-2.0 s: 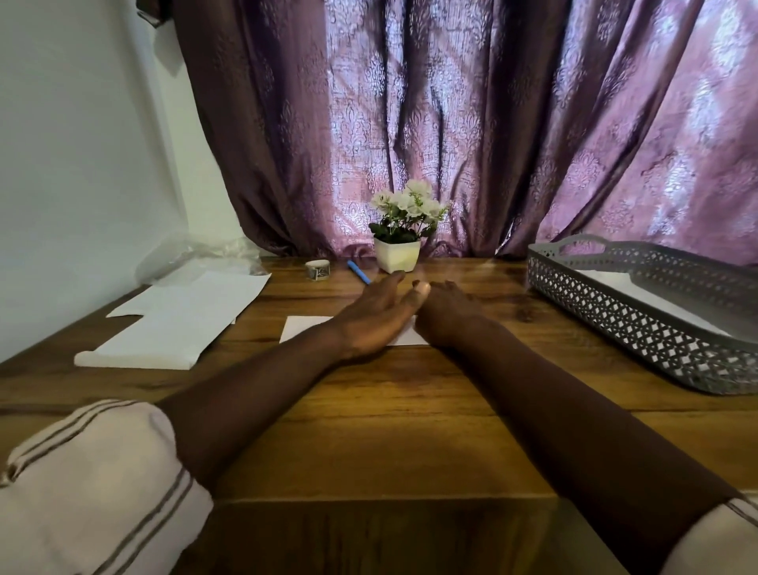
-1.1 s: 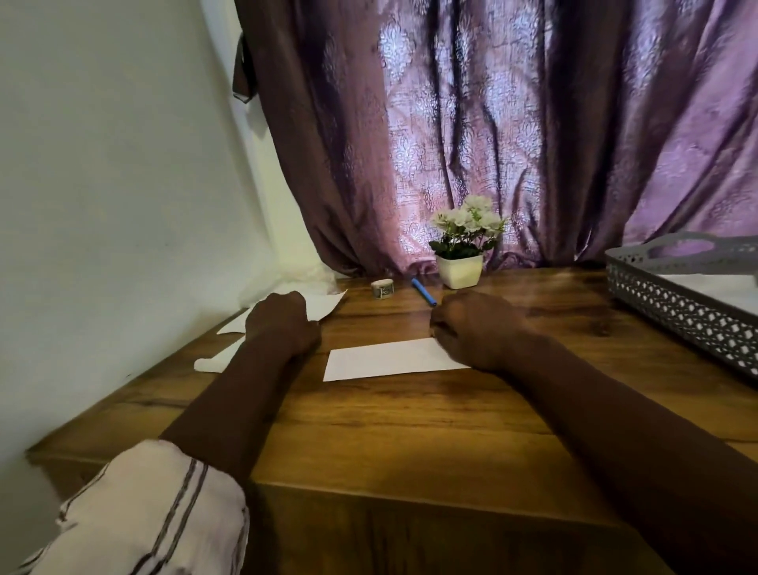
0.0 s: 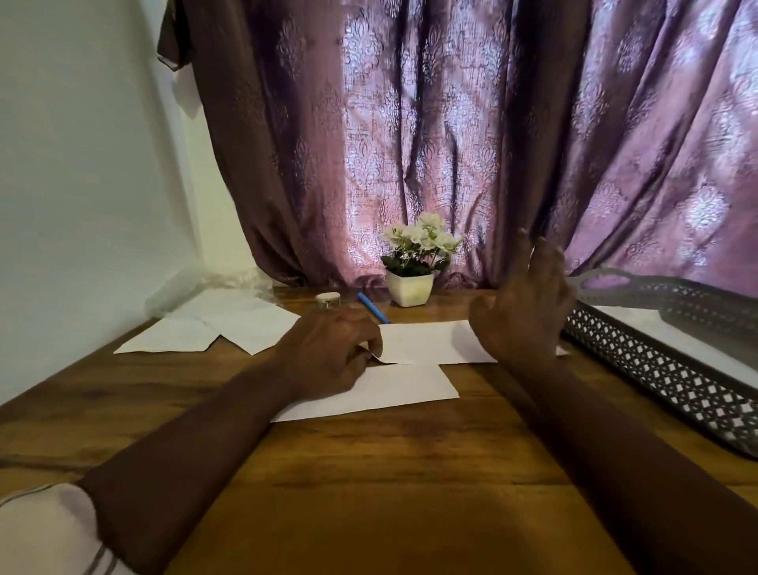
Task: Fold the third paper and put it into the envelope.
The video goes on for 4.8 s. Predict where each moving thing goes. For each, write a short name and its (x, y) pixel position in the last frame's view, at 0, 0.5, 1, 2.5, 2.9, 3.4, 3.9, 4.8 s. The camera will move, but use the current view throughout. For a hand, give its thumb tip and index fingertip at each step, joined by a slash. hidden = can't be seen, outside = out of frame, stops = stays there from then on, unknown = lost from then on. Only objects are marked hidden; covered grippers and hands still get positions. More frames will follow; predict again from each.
folded white paper: (372, 390) (372, 390) (372, 390) (372, 390) (372, 390) (372, 390) (362, 407) (294, 309)
white envelope: (450, 341) (454, 355) (451, 361) (425, 344) (430, 350) (446, 354) (451, 355) (472, 324)
left hand: (366, 354)/(379, 351) (383, 321)/(369, 315) (371, 337)/(352, 322) (381, 325)/(365, 274) (377, 350)/(382, 325) (406, 405)/(415, 354) (399, 375)/(408, 356) (298, 287)/(283, 284)
right hand: (478, 297)/(526, 240) (393, 343)/(406, 327) (382, 351)/(401, 331) (393, 362)/(390, 298) (391, 355)/(389, 303) (380, 376)/(389, 303) (394, 380)/(399, 303) (405, 340)/(441, 265)

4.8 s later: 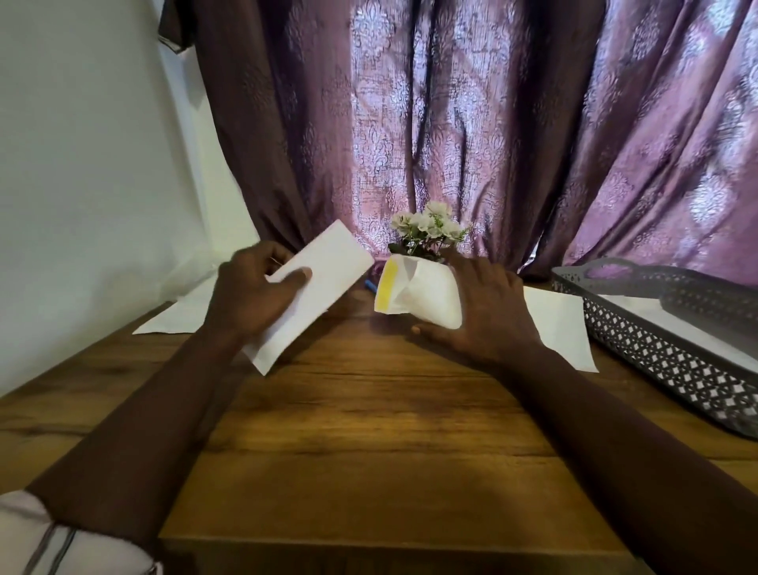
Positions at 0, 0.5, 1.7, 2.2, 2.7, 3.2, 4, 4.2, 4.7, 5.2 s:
folded white paper: (310, 292) (321, 343) (343, 355) hidden hidden hidden hidden hidden hidden hidden
white envelope: (480, 308) (459, 323) (455, 350) (418, 347) (392, 343) (400, 346) (394, 345) stops
left hand: (310, 272)/(296, 269) (347, 314)/(336, 317) (348, 340)/(344, 302) (353, 340)/(348, 276) (347, 336)/(337, 279) (353, 326)/(352, 287) (299, 341)/(313, 319) (318, 346)/(313, 323) (299, 342)/(300, 316) (325, 341)/(316, 318)
right hand: (414, 324)/(449, 253) (388, 362)/(398, 274) (373, 343)/(374, 321) (382, 301)/(375, 291) (373, 341)/(377, 321) (361, 353)/(366, 321) (367, 355)/(374, 331) (366, 355)/(371, 328) (354, 367)/(350, 339) (352, 368)/(350, 339)

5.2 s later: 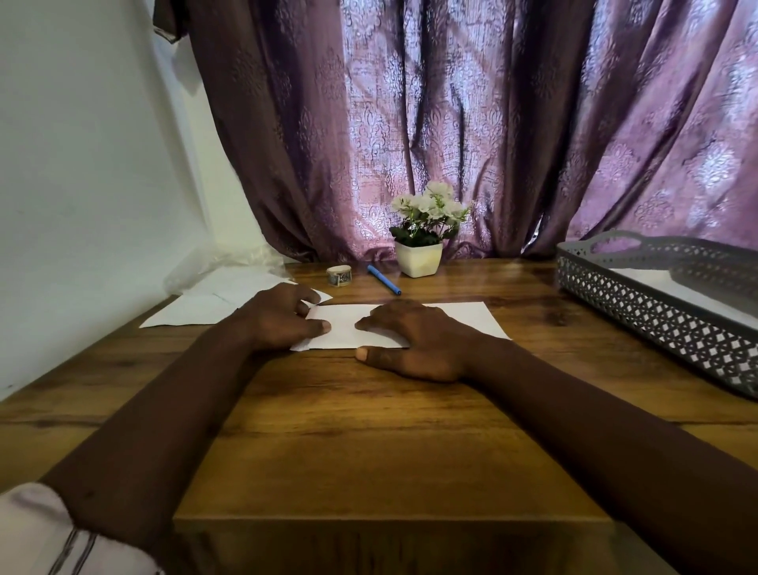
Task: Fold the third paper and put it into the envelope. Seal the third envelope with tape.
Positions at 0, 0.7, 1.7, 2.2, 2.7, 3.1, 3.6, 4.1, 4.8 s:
white envelope: (397, 325) (391, 320) (378, 320) (380, 323) (372, 324) (388, 325) stops
small tape roll: (340, 275) (340, 275) (340, 275) (340, 275) (341, 274) (399, 270) (401, 279) (413, 289) (403, 282)
left hand: (330, 326)/(320, 304) (319, 336)/(325, 308) (361, 311)/(358, 299) (383, 340)/(362, 308) (340, 280)/(337, 272) (402, 283)/(396, 287) (406, 301)/(408, 290) (409, 302)/(409, 294) (408, 293)/(405, 293)
right hand: (358, 350)/(355, 322) (369, 332)/(375, 297) (375, 342)/(367, 332) (390, 325)/(410, 300) (398, 300)/(410, 294) (413, 283)/(407, 258) (419, 281)/(417, 267) (428, 284)/(424, 288) (426, 280)/(422, 282)

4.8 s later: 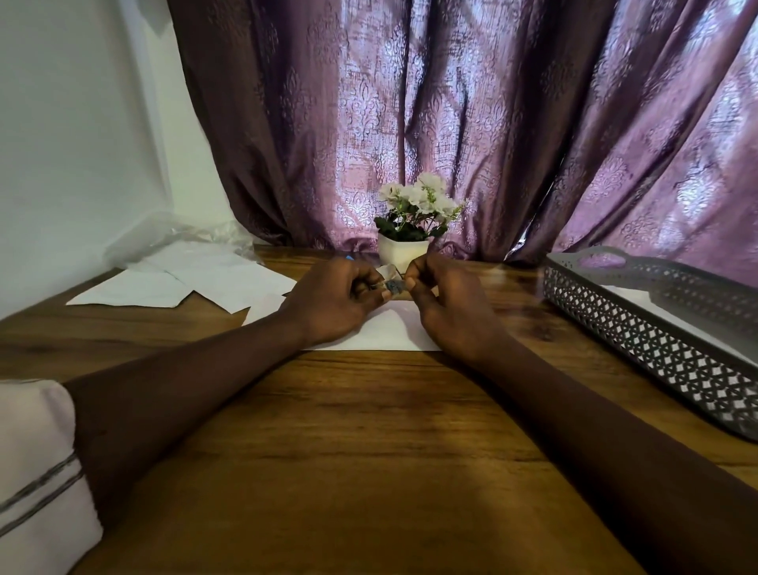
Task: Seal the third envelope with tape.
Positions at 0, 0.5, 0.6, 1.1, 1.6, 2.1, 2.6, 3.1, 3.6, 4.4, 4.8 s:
small tape roll: (388, 280) (385, 275) (382, 275) (344, 260) (328, 275) stops
small piece of tape: hidden hidden (400, 280) (411, 281) (433, 285) (452, 303) (442, 309) stops
left hand: (392, 292)/(387, 291) (389, 283)/(380, 284) (390, 282)/(378, 284) (349, 270)/(335, 263) (402, 311)/(393, 302) (400, 315)/(392, 312) stops
right hand: (413, 280)/(408, 282) (409, 280)/(406, 282) (411, 278)/(408, 282) (427, 279)/(422, 280) (445, 280)/(436, 274) (456, 298)/(446, 280) (444, 306)/(441, 306) (442, 310)/(444, 300) (451, 307)/(443, 309) (459, 316)/(447, 315) (448, 318)/(439, 300)

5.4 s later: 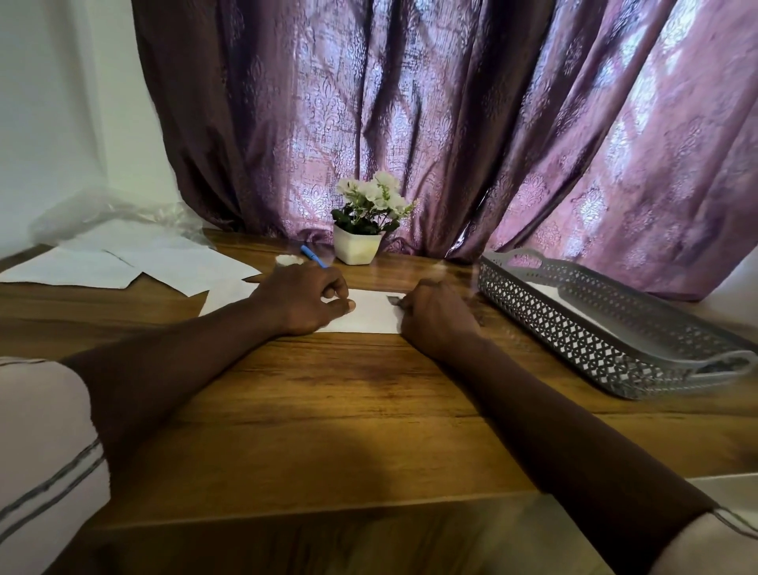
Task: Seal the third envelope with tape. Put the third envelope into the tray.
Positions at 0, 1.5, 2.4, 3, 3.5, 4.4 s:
white envelope: (326, 308) (393, 343) (596, 321) (569, 311) stops
small tape roll: (289, 262) (289, 262) (289, 262) (296, 264) (302, 266) (512, 330)
blue pen: (314, 256) (314, 256) (314, 256) (314, 256) (329, 259) (572, 364)
left hand: (355, 303)/(345, 297) (408, 302)/(402, 243) (433, 347)/(425, 326) (306, 269)/(289, 222) (311, 277)/(304, 246) (532, 344)/(516, 294)
right hand: (404, 304)/(405, 305) (440, 326)/(447, 315) (625, 315)/(639, 309) (353, 274)/(360, 287) (364, 275)/(364, 283) (571, 388)/(584, 388)

